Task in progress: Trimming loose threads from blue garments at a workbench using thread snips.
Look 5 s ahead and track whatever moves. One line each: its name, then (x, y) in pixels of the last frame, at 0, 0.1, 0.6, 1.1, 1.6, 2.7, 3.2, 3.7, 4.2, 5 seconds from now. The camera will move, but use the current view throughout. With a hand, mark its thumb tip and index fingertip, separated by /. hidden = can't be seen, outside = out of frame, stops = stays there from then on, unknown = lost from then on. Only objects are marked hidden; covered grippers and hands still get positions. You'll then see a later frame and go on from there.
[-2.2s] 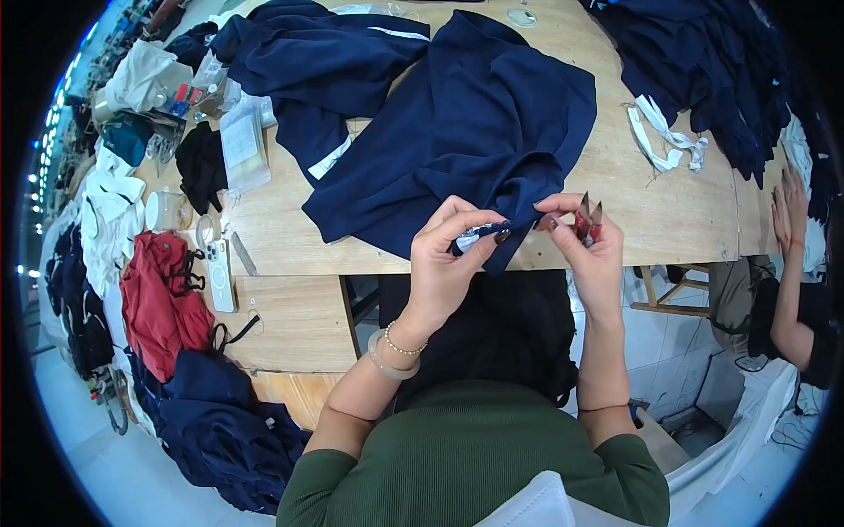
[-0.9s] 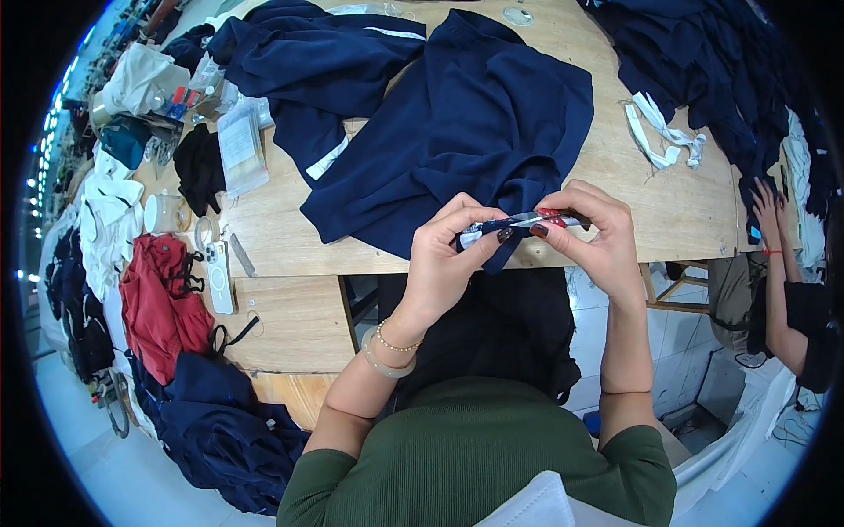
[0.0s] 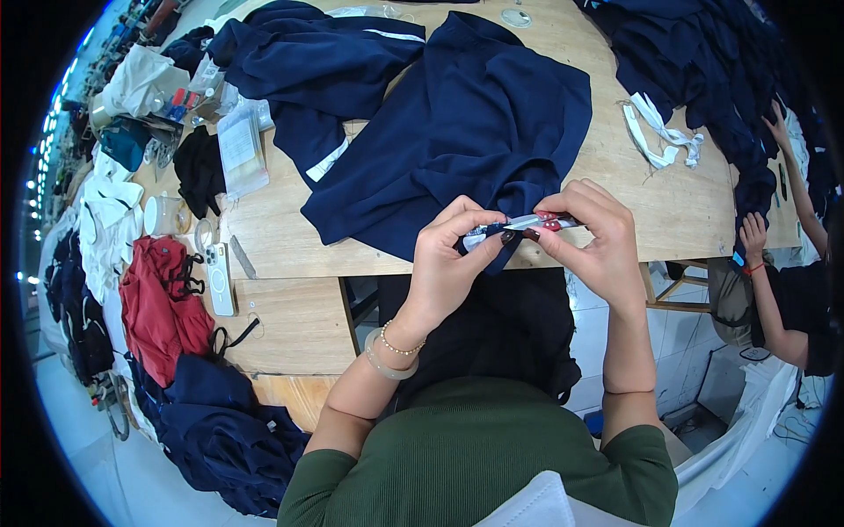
red-handled thread snips: (542, 221) (540, 223) (538, 224) (532, 226) (531, 227) (535, 230) (629, 185) (618, 229) (645, 216) (665, 205)
navy trousers with white stripes: (460, 145) (460, 145) (460, 145) (461, 147) (461, 148) (463, 147) (463, 148) (474, 151) (473, 143) (478, 146)
left hand: (502, 240)/(507, 218) (502, 240)/(506, 218) (506, 241)/(507, 220) (508, 243)/(508, 225) (508, 245)/(512, 224) (508, 247)/(514, 226) (562, 322)/(581, 265) (551, 217)/(534, 202) (444, 190)/(457, 181) (410, 195)/(423, 179)
right hand: (534, 232)/(548, 215) (532, 233)/(547, 216) (530, 233)/(542, 215) (525, 238)/(537, 219) (524, 238)/(536, 221) (530, 242)/(541, 226) (613, 179)/(616, 174) (604, 227)/(603, 234) (623, 215)/(628, 215) (646, 203)/(652, 200)

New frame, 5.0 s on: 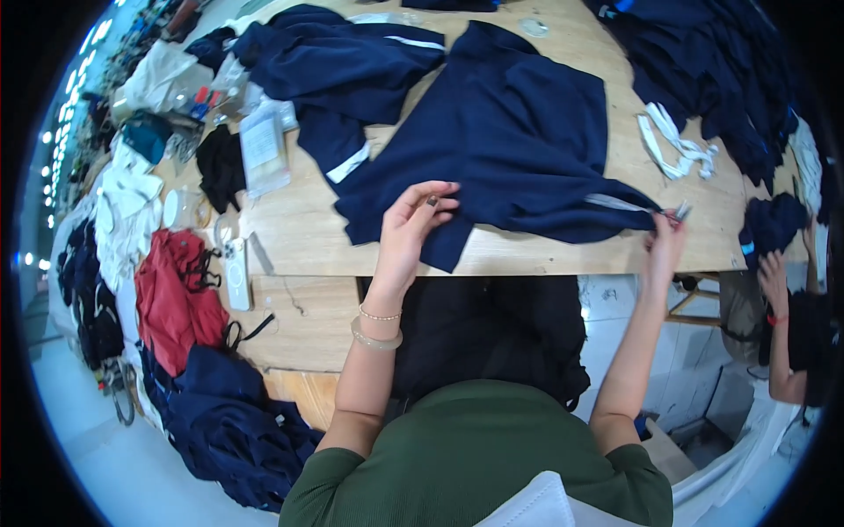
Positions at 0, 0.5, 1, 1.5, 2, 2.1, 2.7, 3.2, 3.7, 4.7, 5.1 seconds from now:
red-handled thread snips: (677, 216) (558, 205) (510, 193) hidden (767, 132) (750, 136) (636, 168) (604, 180) (625, 246) (750, 47) (719, 130)
navy trousers with white stripes: (494, 152) (498, 150) (514, 146) (729, 142) hidden hidden hidden hidden hidden hidden hidden
navy trousers with white stripes: (353, 62) (353, 62) (353, 62) (353, 62) (353, 62) (353, 62) (463, 132) (504, 156) (515, 157) (624, 230) (583, 222)
left hand: (426, 197)/(440, 183) (484, 270)/(491, 225) (495, 317)/(511, 284) (460, 270)/(474, 249) (393, 165)/(383, 142) (334, 133)/(318, 121) (509, 259)/(532, 236) (474, 230)/(481, 192) (521, 59)/(526, 78) (638, 154)/(615, 130) (433, 164)/(456, 132)
right hand: (658, 213)/(664, 210) (530, 207)/(520, 199) (506, 203)/(508, 168) unknown

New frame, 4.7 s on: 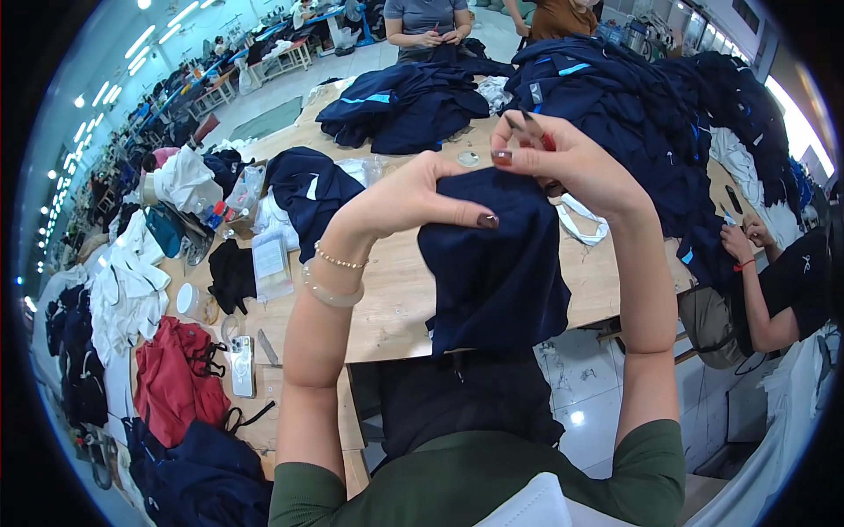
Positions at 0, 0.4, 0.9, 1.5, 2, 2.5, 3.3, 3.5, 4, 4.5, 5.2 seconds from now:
red-handled thread snips: (533, 133) (544, 188) (439, 132) (487, 210) (502, 193) (500, 182) (502, 185) (500, 187) (497, 181) (497, 194) (522, 269)
navy trousers with white stripes: (494, 263) (477, 267) (483, 266) (447, 263) (450, 286) (451, 237) (452, 228) (449, 227) (451, 237) (465, 264) (450, 283)
left hand: (488, 222)/(482, 216) (391, 250)/(402, 236) (467, 248)/(472, 233) (418, 157)/(420, 150) (442, 196)/(442, 199) (441, 191)/(439, 199) (442, 194)/(443, 199) (440, 193)/(439, 198) (440, 194)/(441, 197) (430, 221)/(429, 217) (440, 293)/(442, 279)
right hand: (496, 163)/(501, 160) (533, 227)/(551, 209) (423, 152)/(417, 159) (477, 217)/(478, 211) (495, 195)/(496, 193) (494, 180)/(495, 179) (494, 183)/(495, 182) (493, 182)/(494, 180) (492, 180)/(493, 179) (487, 195)/(481, 197) (512, 270)/(511, 250)

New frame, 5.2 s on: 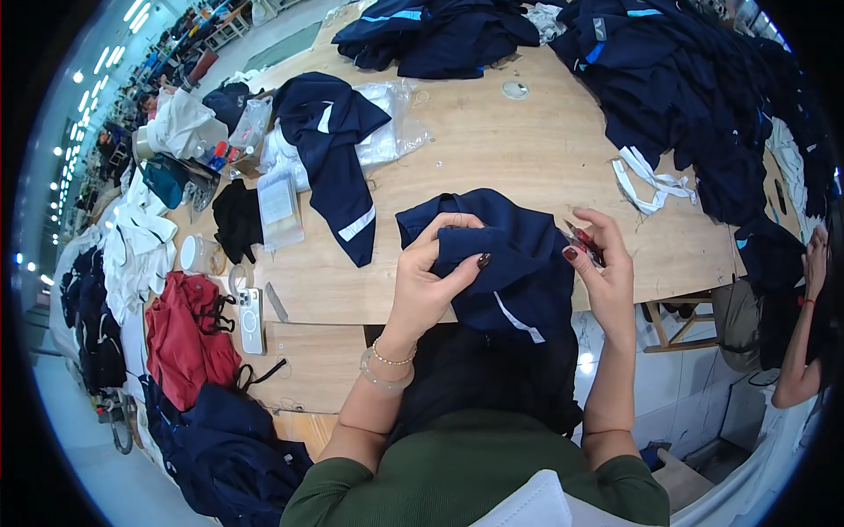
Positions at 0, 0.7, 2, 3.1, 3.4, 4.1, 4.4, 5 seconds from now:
red-handled thread snips: (584, 242) (538, 251) (576, 222) (579, 217) (601, 212) (600, 195) (524, 232) (522, 234)
left hand: (483, 263)/(488, 245) (484, 272)/(497, 252) (485, 263)/(494, 242) (465, 271)/(473, 254) (468, 272)/(474, 255) (477, 264)/(478, 252) stops
right hand: (572, 242)/(573, 215) (526, 263)/(542, 240) (552, 228)/(561, 216) (566, 203)/(565, 202) (579, 207)/(574, 185) (585, 202)/(590, 182) (520, 246)/(516, 207) (515, 249)/(511, 211)

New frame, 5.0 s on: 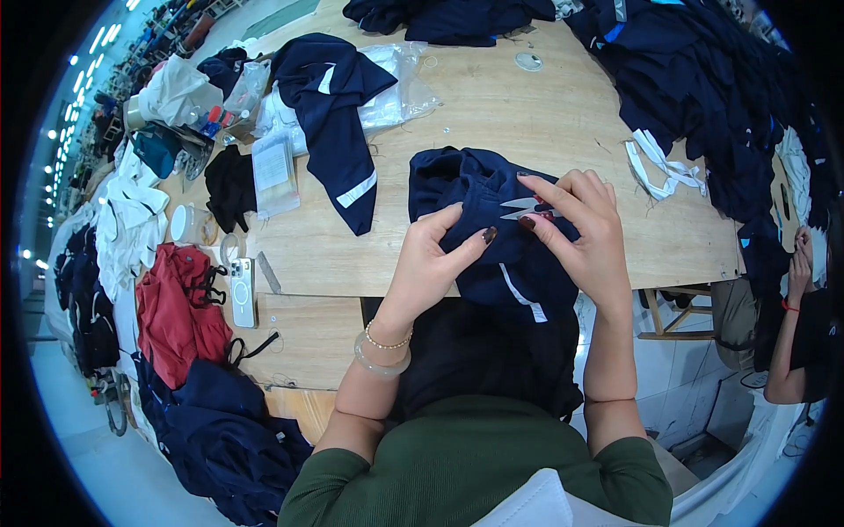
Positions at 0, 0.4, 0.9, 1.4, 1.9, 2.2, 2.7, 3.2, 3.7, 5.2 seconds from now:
red-handled thread snips: (535, 208) (527, 215) (538, 202) (527, 203) (587, 194) (528, 239) (521, 185) (542, 169) (540, 210) (498, 201)
left hand: (489, 236)/(492, 225) (490, 237)/(493, 225) (483, 231)/(486, 226) (485, 236)/(489, 228) (480, 231)/(482, 230) (477, 224)/(480, 225) (486, 211)/(486, 189) (472, 193)/(471, 190) (440, 196)/(441, 193) (457, 192)/(457, 192)
right hand: (528, 223)/(526, 183) (523, 227)/(517, 189) (529, 213)/(542, 179) (516, 218)/(530, 180) (553, 213)/(551, 174) (514, 223)/(511, 207) (506, 194)/(503, 196) (532, 180)/(541, 170) (539, 220)/(545, 202) (502, 207)/(509, 196)

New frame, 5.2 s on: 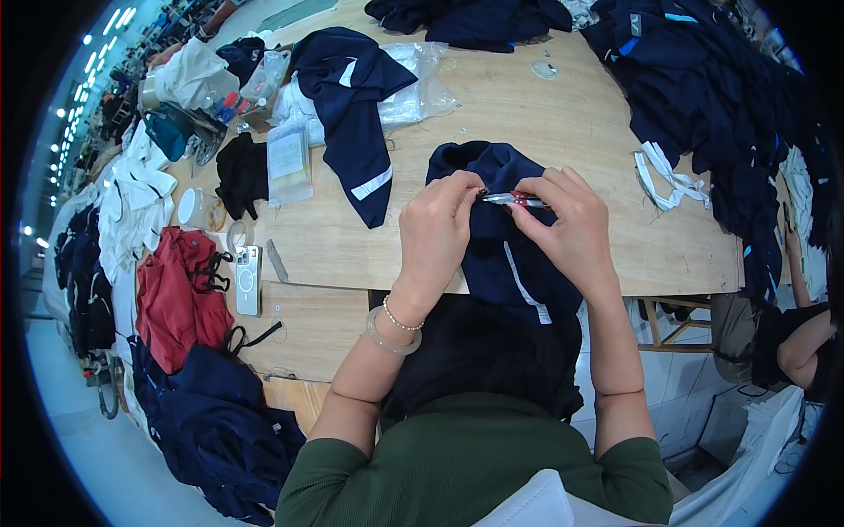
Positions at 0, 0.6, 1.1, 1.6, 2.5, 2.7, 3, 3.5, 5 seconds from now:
red-handled thread snips: (514, 200) (529, 191) (589, 194) (549, 211) (520, 204) (516, 205) (516, 204) (513, 202) (505, 188)
left hand: (475, 189)/(475, 189) (438, 176)/(441, 167) (456, 241)/(453, 221) (476, 232)/(479, 223) (473, 226)/(478, 218) (473, 227)/(478, 219) (473, 227)/(478, 219) (474, 229)/(480, 216) (462, 212)/(476, 199)
right hand: (518, 206)/(526, 196) (536, 197)/(542, 186) (588, 202)/(583, 192) (526, 201)/(524, 193) (511, 214)/(523, 196) (508, 217)/(519, 196) (509, 216)/(520, 194) (505, 214)/(516, 193) (503, 196)/(513, 176)

